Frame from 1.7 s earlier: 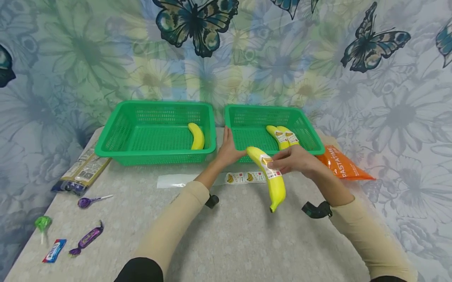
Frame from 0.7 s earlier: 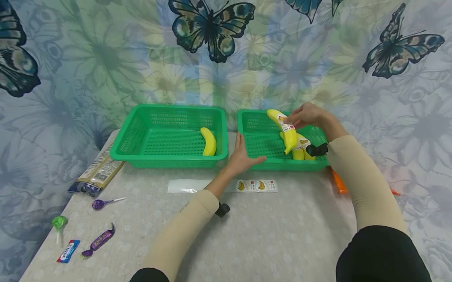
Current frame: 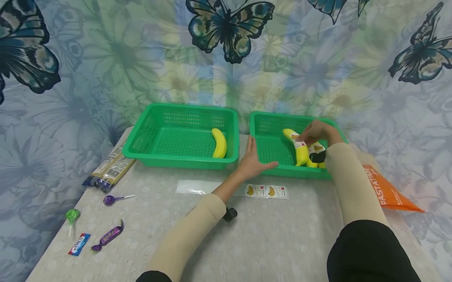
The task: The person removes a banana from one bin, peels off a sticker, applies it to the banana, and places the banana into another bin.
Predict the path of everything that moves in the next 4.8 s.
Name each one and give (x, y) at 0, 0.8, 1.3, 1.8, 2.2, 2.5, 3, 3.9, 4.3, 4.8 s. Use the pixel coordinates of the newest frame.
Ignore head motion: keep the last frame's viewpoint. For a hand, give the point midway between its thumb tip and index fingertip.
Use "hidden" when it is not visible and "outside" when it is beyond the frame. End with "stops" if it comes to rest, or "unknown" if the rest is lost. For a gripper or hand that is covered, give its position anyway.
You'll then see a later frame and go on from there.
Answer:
right hand: (292, 140) (292, 147) (291, 146) (289, 142) (289, 140) (289, 141) (285, 144) (259, 145) (250, 149) (242, 150)

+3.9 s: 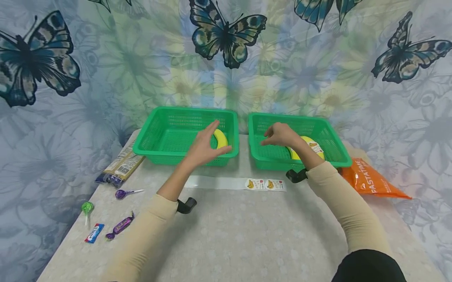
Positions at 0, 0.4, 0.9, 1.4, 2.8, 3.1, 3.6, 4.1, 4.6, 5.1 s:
left hand: (218, 133) (159, 131) (144, 138) stops
right hand: (256, 141) (248, 144) (241, 145) (234, 143) (208, 125) (207, 127) (210, 133) (209, 137) (208, 137) (208, 133)

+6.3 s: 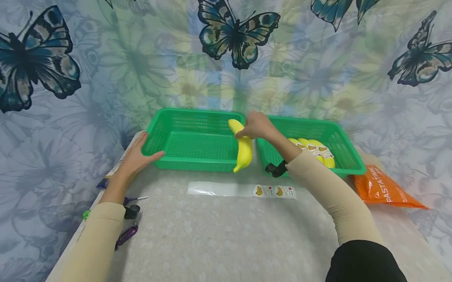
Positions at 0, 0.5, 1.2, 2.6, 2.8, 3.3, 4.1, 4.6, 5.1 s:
yellow banana: (244, 146) (259, 172) (261, 209) (265, 230) stops
right hand: (237, 137) (251, 164) (251, 194) (256, 217) (257, 217) (254, 216) stops

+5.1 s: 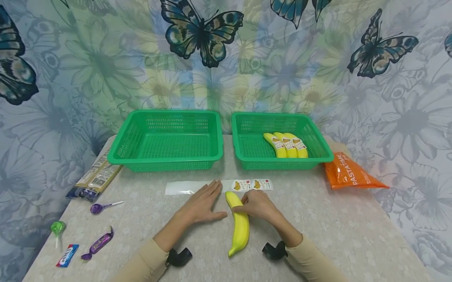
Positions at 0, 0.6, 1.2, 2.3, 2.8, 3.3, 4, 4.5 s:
white banana label sticker: (242, 185) (242, 185) (242, 185) (237, 185) (239, 185) (248, 182) stops
right hand: (231, 208) (236, 190) (228, 184) (229, 180) (234, 181) (243, 178) (248, 174) (247, 176)

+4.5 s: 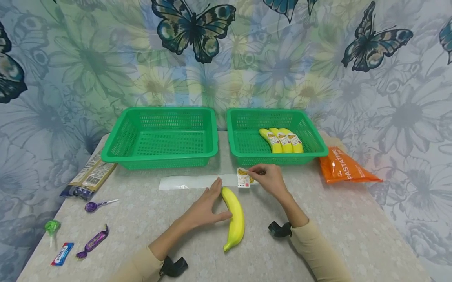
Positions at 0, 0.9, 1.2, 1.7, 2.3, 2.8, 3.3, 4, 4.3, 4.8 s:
white banana label sticker: (244, 178) (235, 198) (233, 208) stops
left hand: (220, 197) (225, 209) (224, 209) unknown
right hand: (242, 173) (233, 188) (230, 198) stops

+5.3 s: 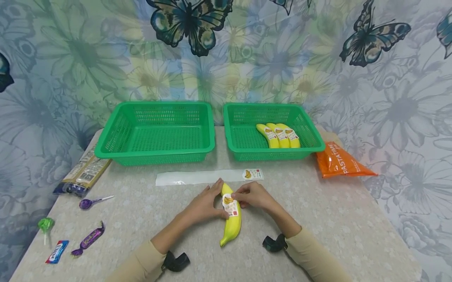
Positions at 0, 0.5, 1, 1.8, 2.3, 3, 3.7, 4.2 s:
left hand: (221, 197) (220, 191) (219, 187) (220, 190) (219, 188) (206, 180) (191, 178) (190, 178)
right hand: (227, 196) (227, 196) (227, 197) (226, 197) (227, 197) (228, 195) (230, 177) (230, 176)

